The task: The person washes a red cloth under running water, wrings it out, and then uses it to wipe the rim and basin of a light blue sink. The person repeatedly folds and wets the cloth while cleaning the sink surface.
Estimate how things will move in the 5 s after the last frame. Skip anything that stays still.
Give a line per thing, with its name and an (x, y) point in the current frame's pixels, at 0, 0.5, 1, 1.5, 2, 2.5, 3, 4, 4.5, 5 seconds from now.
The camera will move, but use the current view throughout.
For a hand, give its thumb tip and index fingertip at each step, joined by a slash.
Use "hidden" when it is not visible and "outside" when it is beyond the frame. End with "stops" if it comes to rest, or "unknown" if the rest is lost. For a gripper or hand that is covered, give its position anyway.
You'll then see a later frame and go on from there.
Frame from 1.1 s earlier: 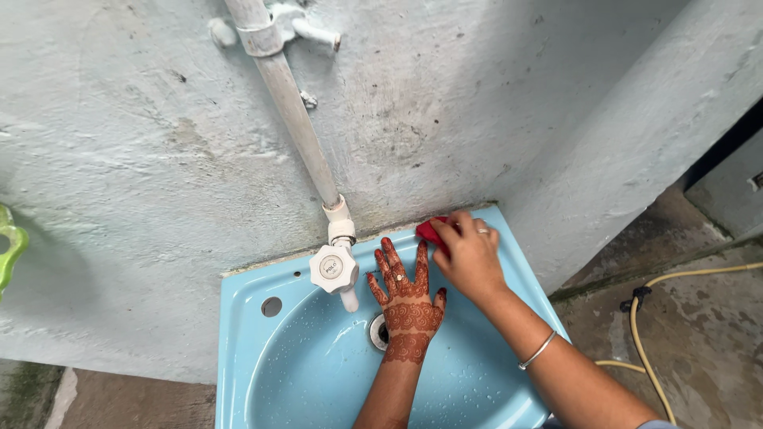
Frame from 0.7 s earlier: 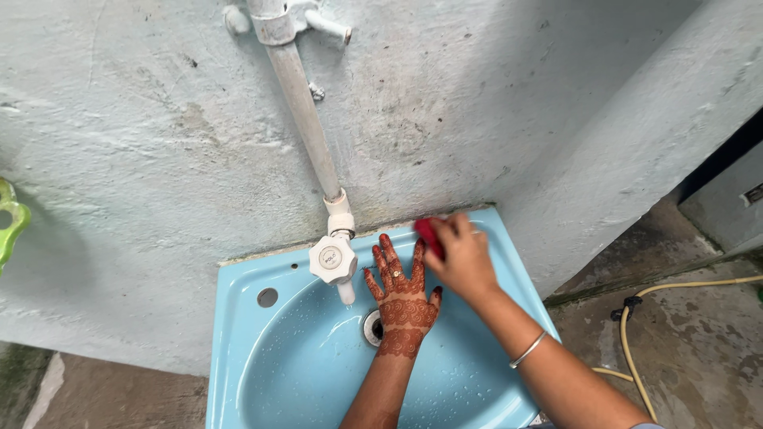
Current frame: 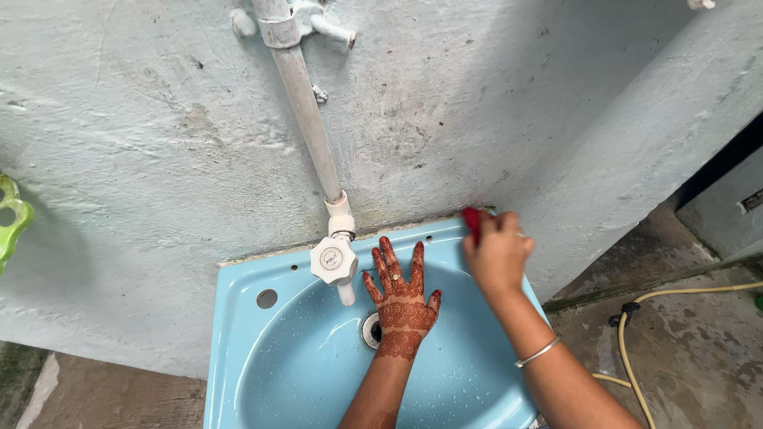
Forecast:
red cloth: (475, 222) (457, 226) (430, 233) (437, 232) (472, 221) (481, 221) (443, 231) (450, 231) (476, 225) (449, 230)
right hand: (471, 239)/(484, 218) (453, 242)/(468, 216) (439, 249)/(440, 223) (443, 249)/(446, 225) (474, 234)/(482, 214) (477, 235)/(487, 215) (444, 246)/(451, 219) (454, 250)/(457, 222) (475, 241)/(483, 214) (462, 252)/(463, 218)

